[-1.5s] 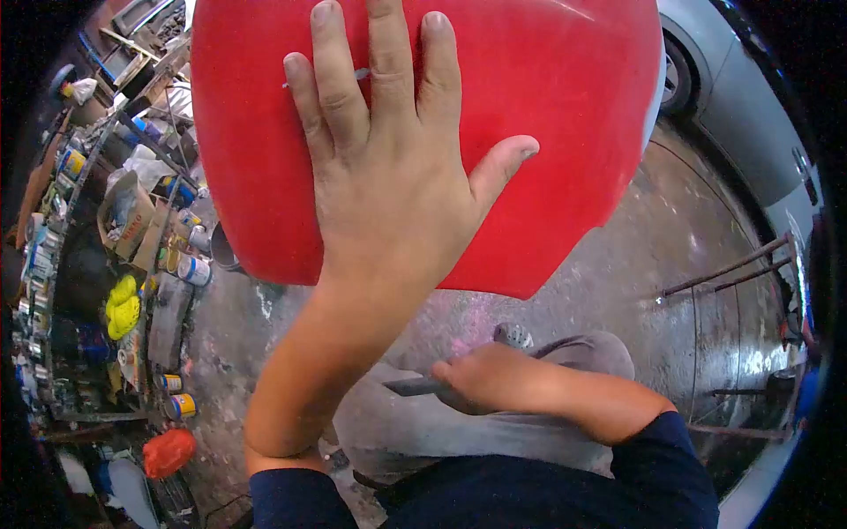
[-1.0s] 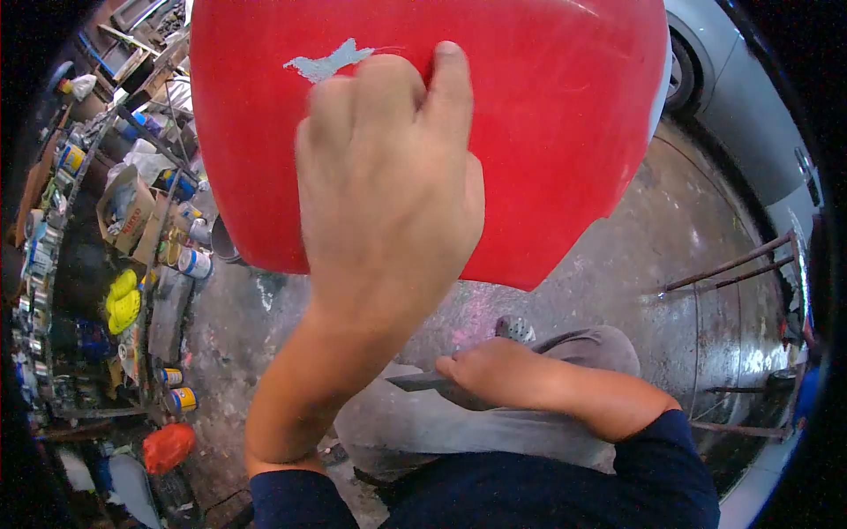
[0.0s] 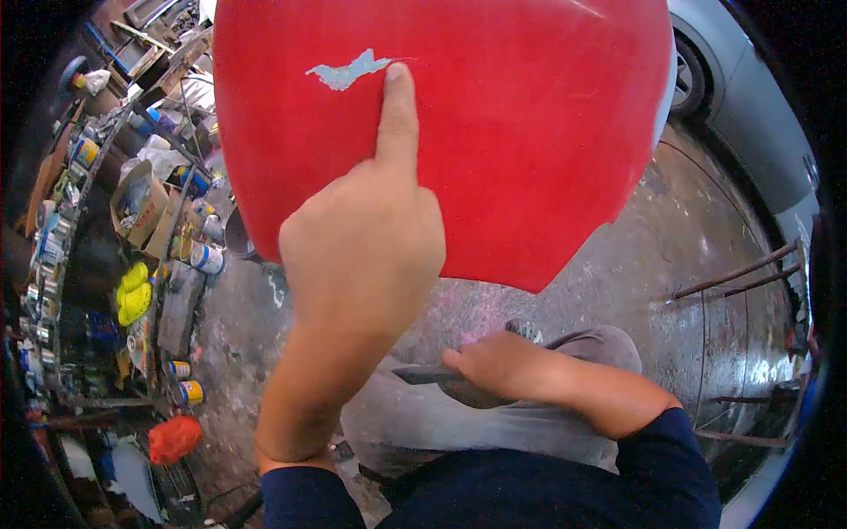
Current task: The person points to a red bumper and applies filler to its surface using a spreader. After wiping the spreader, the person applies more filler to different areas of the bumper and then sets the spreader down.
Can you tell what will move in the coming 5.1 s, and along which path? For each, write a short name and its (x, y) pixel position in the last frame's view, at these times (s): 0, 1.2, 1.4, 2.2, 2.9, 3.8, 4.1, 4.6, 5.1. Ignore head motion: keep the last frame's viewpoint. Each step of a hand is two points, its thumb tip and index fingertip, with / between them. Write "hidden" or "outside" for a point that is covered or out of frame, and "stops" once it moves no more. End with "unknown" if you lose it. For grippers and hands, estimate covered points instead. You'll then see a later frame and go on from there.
flat metal filler spreader: (441, 381) (438, 347) (476, 361) (537, 346) (574, 285) (633, 200) (651, 109) (694, 98) (647, 96)
left hand: (400, 192)/(387, 82) (420, 325)/(424, 318) (455, 343)/(460, 331) (420, 258)/(420, 223) (221, 243)/(180, 209) (354, 303)/(334, 300) (338, 260)/(339, 233) (329, 238)/(338, 210) (332, 240)/(343, 213)
right hand: (468, 371)/(462, 364) (458, 350)/(463, 341) (478, 368)/(489, 355) (546, 385)/(538, 360) (574, 321)/(561, 330) (631, 248)/(618, 252) (644, 181)/(632, 151) (697, 155)/(686, 110) (656, 152)/(640, 119)

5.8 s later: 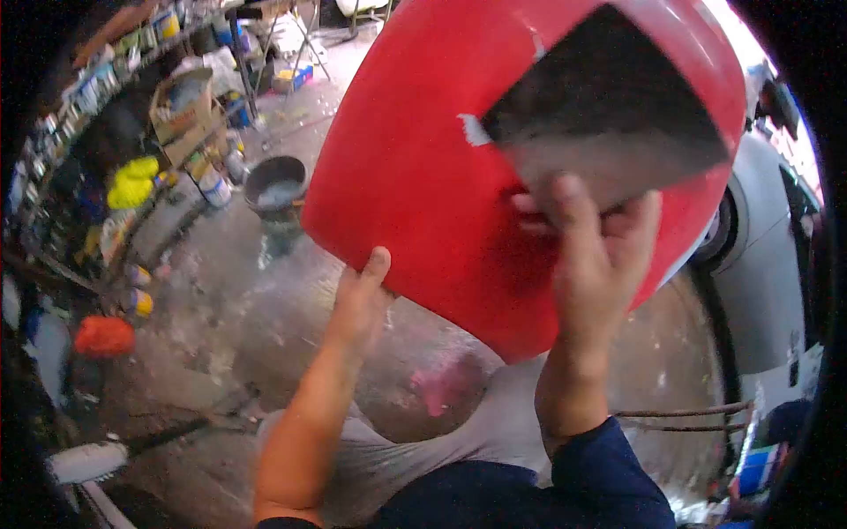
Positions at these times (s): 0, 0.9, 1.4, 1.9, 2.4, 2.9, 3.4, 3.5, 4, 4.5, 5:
flat metal filler spreader: (606, 116) (602, 122) (586, 119) (571, 107) (566, 107) (586, 107) (587, 114) (590, 120) (489, 139) (397, 409) (402, 431)
right hand: (573, 175)/(593, 162) (566, 180)/(576, 177) (565, 178)/(569, 183) (564, 173)/(570, 174) (560, 179)/(570, 182) (563, 177)/(571, 177) (578, 177)/(578, 179) (558, 177)/(560, 177) (496, 221)/(499, 200) (427, 425)/(409, 396) (428, 415)/(371, 426)

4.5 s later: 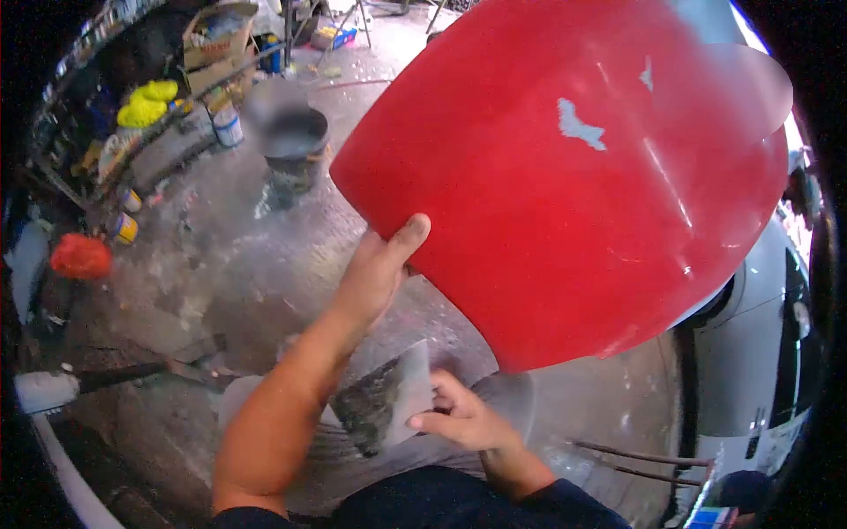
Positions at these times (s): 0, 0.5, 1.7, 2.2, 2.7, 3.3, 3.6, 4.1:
flat metal filler spreader: (385, 399) (387, 424) (551, 225) (549, 233) (534, 238) (553, 254) (545, 244) (547, 256)
right hand: (416, 423)/(401, 387) (423, 413)/(349, 412) (579, 218)/(575, 190) (573, 224)/(571, 191) (555, 218)/(555, 187) (581, 232)/(567, 197) stops

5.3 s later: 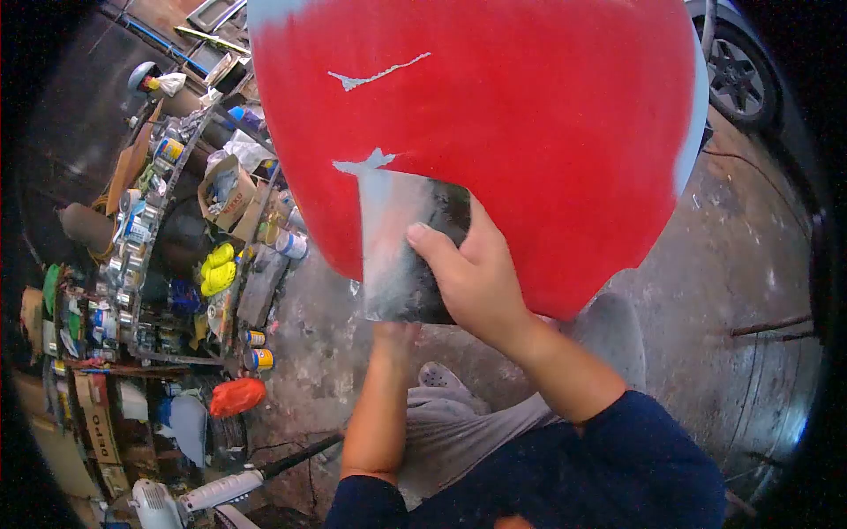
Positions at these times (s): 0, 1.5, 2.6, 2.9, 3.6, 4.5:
flat metal filler spreader: (412, 247) (391, 228) (418, 238) (413, 239) (501, 336) (502, 329)
left hand: (381, 259)/(393, 229) (372, 265)/(391, 236) (372, 269)/(396, 237) (374, 268)/(391, 231) (385, 315)/(403, 304) (348, 87)/(252, 63)
right hand: (410, 222)/(410, 185) (403, 215)/(396, 179) (419, 216)/(415, 176) (404, 213)/(399, 176) (500, 350)/(489, 334) (504, 338)/(498, 328)

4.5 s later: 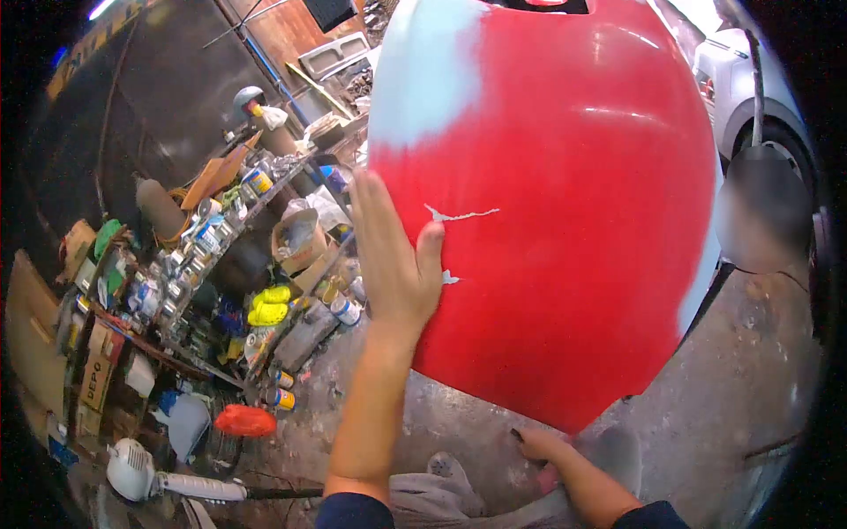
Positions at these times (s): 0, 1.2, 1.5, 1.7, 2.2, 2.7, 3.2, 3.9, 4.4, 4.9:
flat metal filler spreader: (517, 435) hidden hidden hidden (526, 431) hidden hidden (477, 294) (472, 262) (471, 257)
left hand: (439, 224)/(370, 176) (389, 362)/(420, 334) (396, 359)/(428, 332) (395, 357)/(428, 332) (387, 354)/(413, 328) (386, 361)/(407, 333) (383, 355)/(405, 329) (358, 328)/(397, 303) (367, 329)/(399, 304) (368, 327)/(399, 304)
right hand: (517, 443)/(514, 434) (528, 438)/(532, 433) (524, 436)/(529, 429) (522, 436)/(527, 430) (522, 439)/(527, 433) (521, 441)/(525, 434) (516, 441)/(519, 433) (476, 304)/(467, 270) (450, 268)/(441, 238) (446, 274)/(442, 249)

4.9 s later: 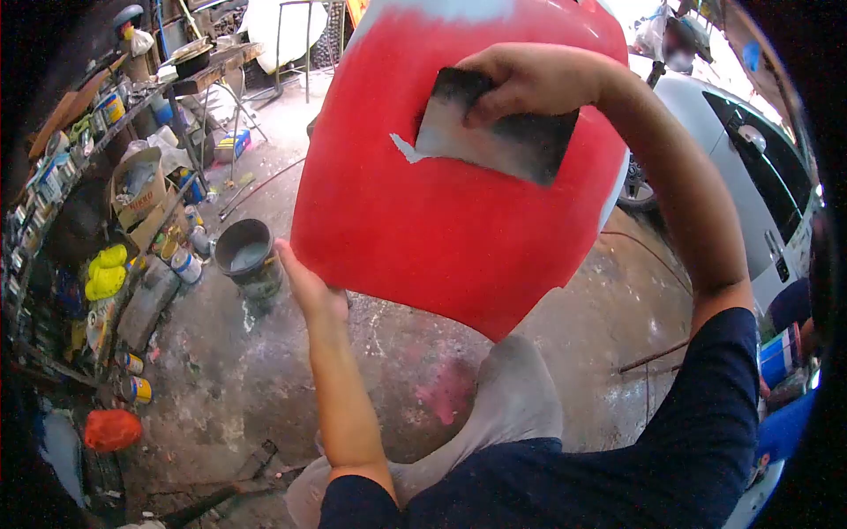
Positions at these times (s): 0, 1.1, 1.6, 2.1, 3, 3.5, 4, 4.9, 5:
flat metal filler spreader: (495, 130) (483, 155) (497, 119) (486, 135) (507, 117) (484, 140) (489, 136) (475, 156) (487, 140)
right hand: (470, 140)/(446, 123) (472, 146)/(443, 130) (477, 114)/(452, 98) (472, 128)/(441, 106) (491, 114)/(452, 102) (473, 130)/(433, 119) (474, 127)/(436, 112) (466, 143)/(431, 127) (471, 132)/(437, 117)

